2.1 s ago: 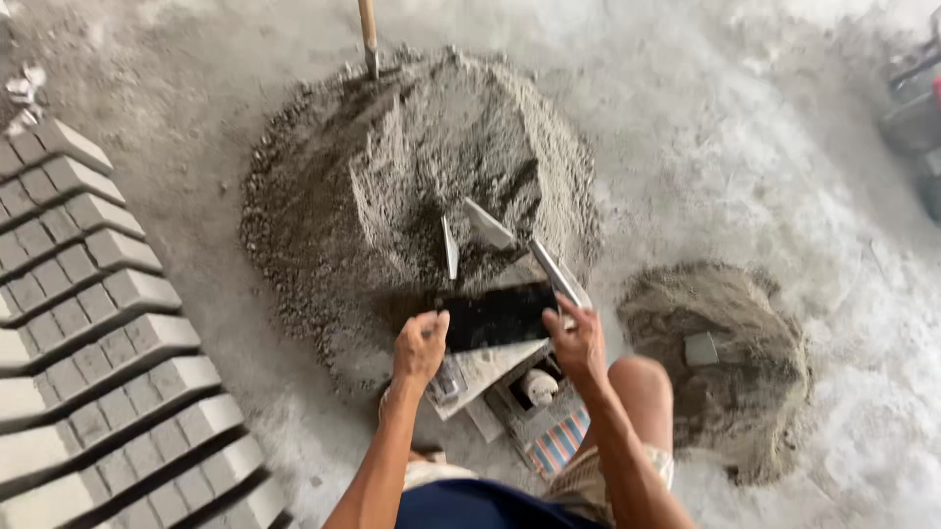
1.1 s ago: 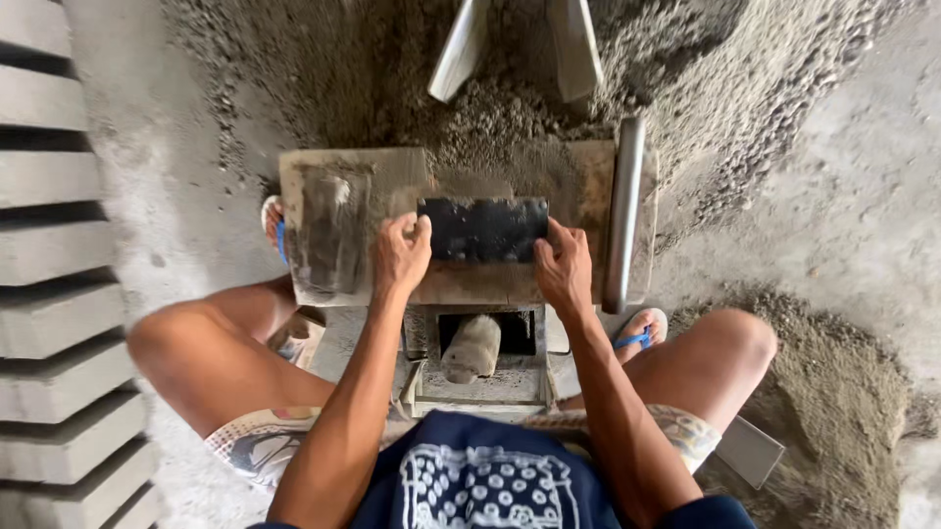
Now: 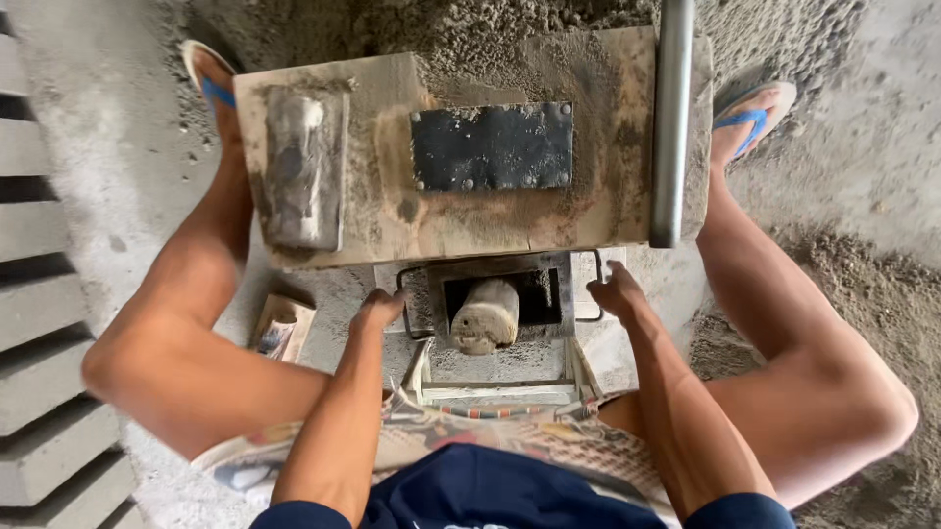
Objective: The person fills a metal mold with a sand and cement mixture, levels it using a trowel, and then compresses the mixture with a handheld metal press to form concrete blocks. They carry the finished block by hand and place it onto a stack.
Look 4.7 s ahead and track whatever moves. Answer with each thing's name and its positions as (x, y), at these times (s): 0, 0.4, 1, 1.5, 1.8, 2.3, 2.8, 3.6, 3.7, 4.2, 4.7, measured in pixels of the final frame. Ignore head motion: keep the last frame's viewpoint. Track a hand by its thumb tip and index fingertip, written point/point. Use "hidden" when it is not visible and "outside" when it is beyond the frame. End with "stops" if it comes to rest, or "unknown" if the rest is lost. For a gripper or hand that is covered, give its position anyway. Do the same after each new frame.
metal brick mold with two handles: (500, 297) (505, 311) (487, 143) (503, 137) stops
longer metal scoop plate: outside outside outside outside outside outside outside outside outside outside (582, 3)
left hand: (403, 295)/(387, 306) (389, 310)/(394, 332) (311, 130)/(339, 147) outside outside outside outside outside outside outside (444, 32)/(454, 26)
right hand: (589, 296)/(605, 270) (599, 297)/(610, 308) (656, 96)/(639, 139) outside outside outside outside outside outside outside (670, 46)/(605, 18)

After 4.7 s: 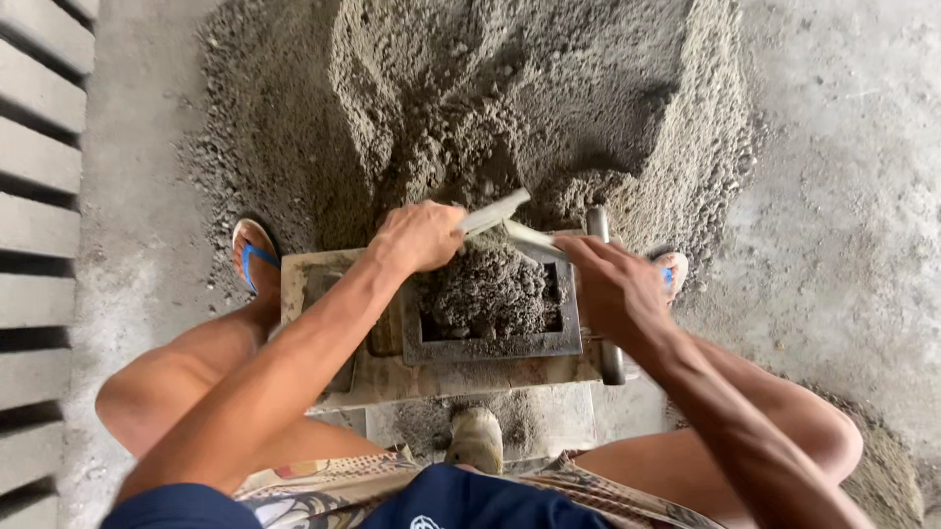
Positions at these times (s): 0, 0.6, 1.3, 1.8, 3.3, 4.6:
shorter metal scoop plate: (485, 219) (421, 153) (411, 155) (401, 194) (435, 233) (345, 308)
longer metal scoop plate: (541, 242) (518, 188) (501, 196) (469, 202) (538, 255) (636, 325)
left hand: (455, 245)/(459, 239) (416, 175)/(412, 158) (398, 171)/(394, 161) (403, 231)/(392, 216) (414, 289)/(419, 256) (336, 359)/(331, 338)
right hand: (592, 273)/(555, 255) (542, 182)/(539, 188) (501, 191)/(509, 195) (500, 209)/(484, 203) (585, 283)/(569, 268) (643, 345)/(636, 345)

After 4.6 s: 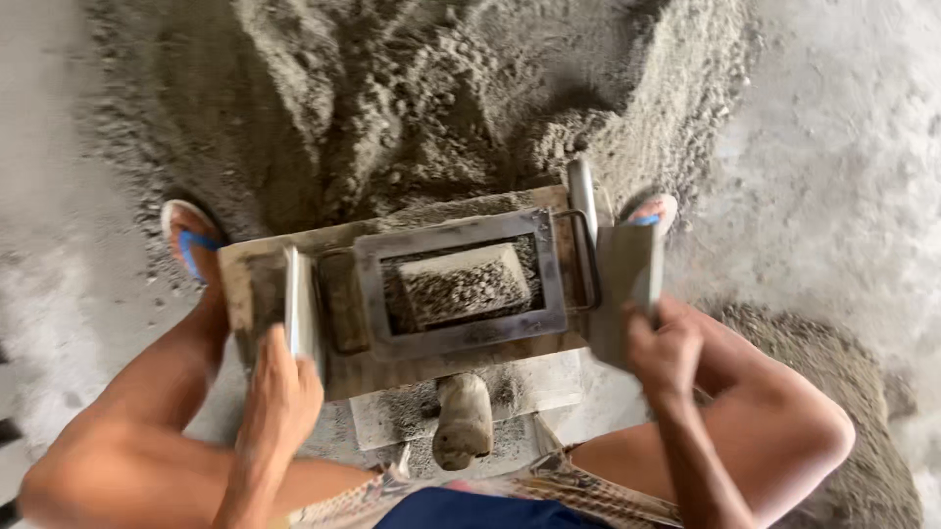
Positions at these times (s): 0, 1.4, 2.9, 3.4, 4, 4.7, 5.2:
shorter metal scoop plate: (300, 309) (398, 106) stops
longer metal scoop plate: (629, 291) (499, 85) stops
wooden tamper block with handle: hidden hidden outside (463, 289) (474, 277) (458, 283) (456, 282)
steel pipe: (585, 220) (585, 220) (585, 220) (587, 245) (665, 237) (554, 368) (551, 364)
left hand: (299, 367)/(289, 342) (320, 268)/(305, 262) (18, 439)/outside (528, 316)/(497, 265) (548, 301)/(510, 261) (427, 346)/(407, 255) (428, 344)/(405, 256)
right hand: (637, 314)/(629, 313) (595, 243)/(594, 234) (243, 268)/(284, 193) (567, 235)/(589, 239) (674, 205)/(655, 227) (523, 328)/(531, 359) (528, 317)/(519, 350)

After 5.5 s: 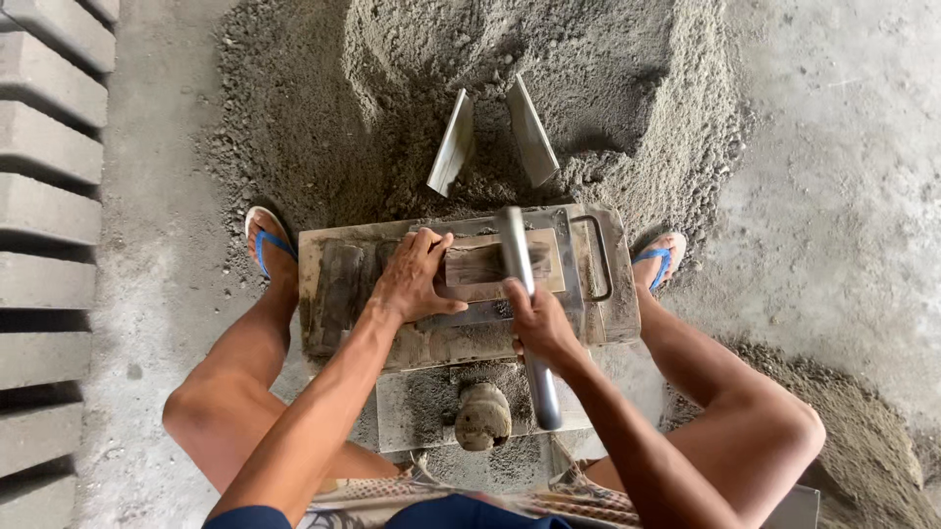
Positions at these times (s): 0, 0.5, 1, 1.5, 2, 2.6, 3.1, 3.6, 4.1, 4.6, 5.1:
wooden tamper block with handle: (490, 266) (485, 266) (487, 264) (486, 265) (483, 267) (482, 267) (494, 264) (492, 266) (482, 263) (238, 254) (222, 506)
steel pipe: (529, 317) (525, 318) (532, 320) (550, 274) (559, 261) (530, 296) (607, 309) (584, 280) stops
left hand: (465, 317)/(451, 246) (463, 323)/(445, 248) (465, 311)/(447, 244) (460, 317)/(444, 247) (456, 322)/(443, 250) (463, 320)/(445, 250) (525, 298)/(507, 252) (520, 301)/(506, 258) (516, 286)/(501, 252) (282, 268)/(242, 229) (269, 488)/(238, 482)
right hand: (512, 287)/(511, 311) (516, 286)/(508, 319) (511, 283)/(514, 317) (544, 247)/(532, 280) (559, 232)/(536, 269) (521, 290)/(514, 313) (599, 279)/(598, 312) (590, 285)/(593, 275) (545, 273)/(531, 248) (292, 242)/(277, 206) (259, 480)/(231, 465)

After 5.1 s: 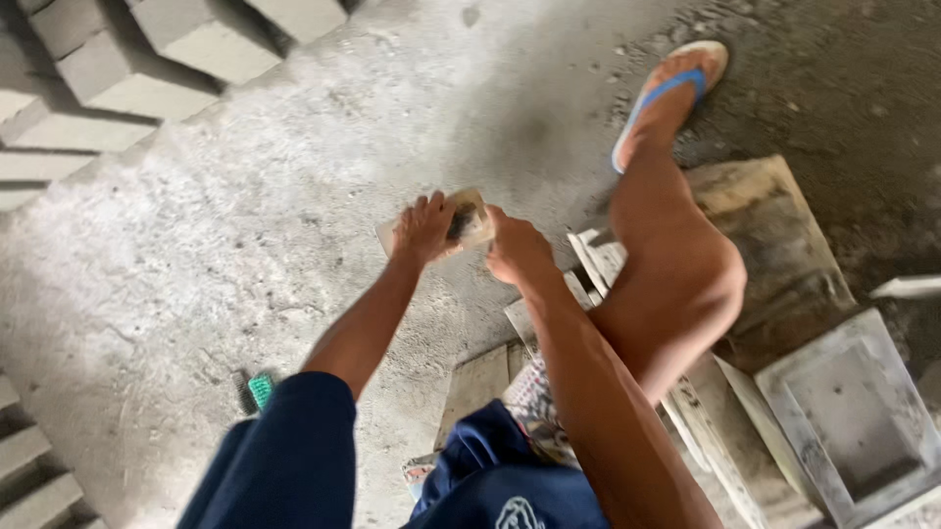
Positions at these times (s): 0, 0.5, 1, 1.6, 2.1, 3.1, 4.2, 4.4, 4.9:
metal brick mold with two handles: (853, 423) (853, 423) (853, 423) (832, 407) (827, 400) stops
flat gray rectangular trowel: outside outside outside outside outside outside outside (917, 523) outside
left hand: (458, 251)/(452, 219) (887, 218)/(914, 187) (879, 432)/(922, 424) (805, 293)/(779, 291) outside outside outside (900, 422)/(927, 398) (933, 359)/outside
right hand: (494, 260)/(486, 219) (928, 377)/outside outside (888, 511)/(882, 501) outside outside outside (865, 514)/(862, 522) outside

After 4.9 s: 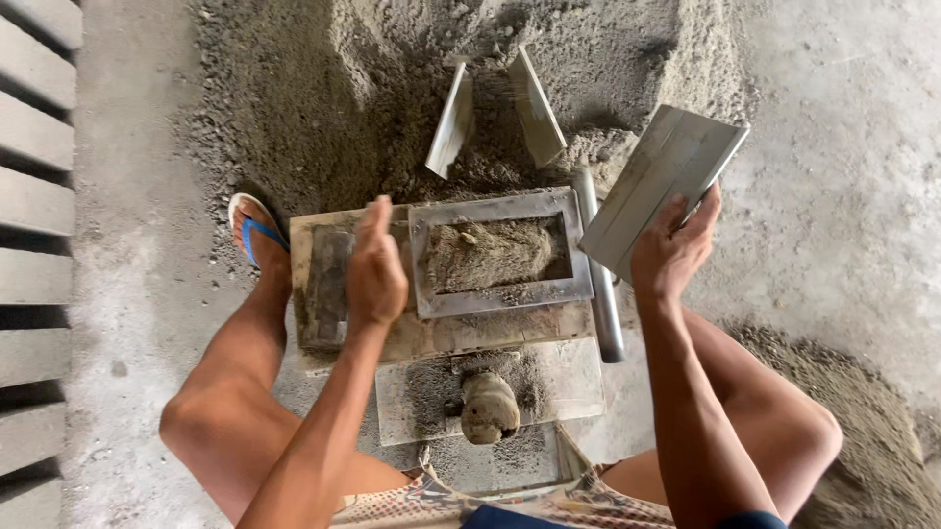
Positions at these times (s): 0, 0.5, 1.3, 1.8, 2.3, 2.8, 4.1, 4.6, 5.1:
flat gray rectangular trowel: (662, 191) (525, 254) (565, 192) (593, 235) (551, 252) (589, 206) (591, 236) (500, 249) (465, 262)
left hand: (386, 244)/(390, 209) (443, 242)/(442, 213) (449, 246)/(449, 213) (419, 246)/(424, 210) (443, 245)/(435, 213) (447, 246)/(444, 213) (431, 258)/(431, 225) (364, 271)/(369, 234) (376, 254)/(383, 216)
right hand: (676, 204)/(709, 182) (526, 263)/(558, 215) (569, 207)/(579, 190) (596, 243)/(629, 238) (549, 264)/(582, 229) (594, 217)/(612, 205) (599, 243)/(622, 240) (499, 251)/(527, 244) (466, 272)/(499, 243)

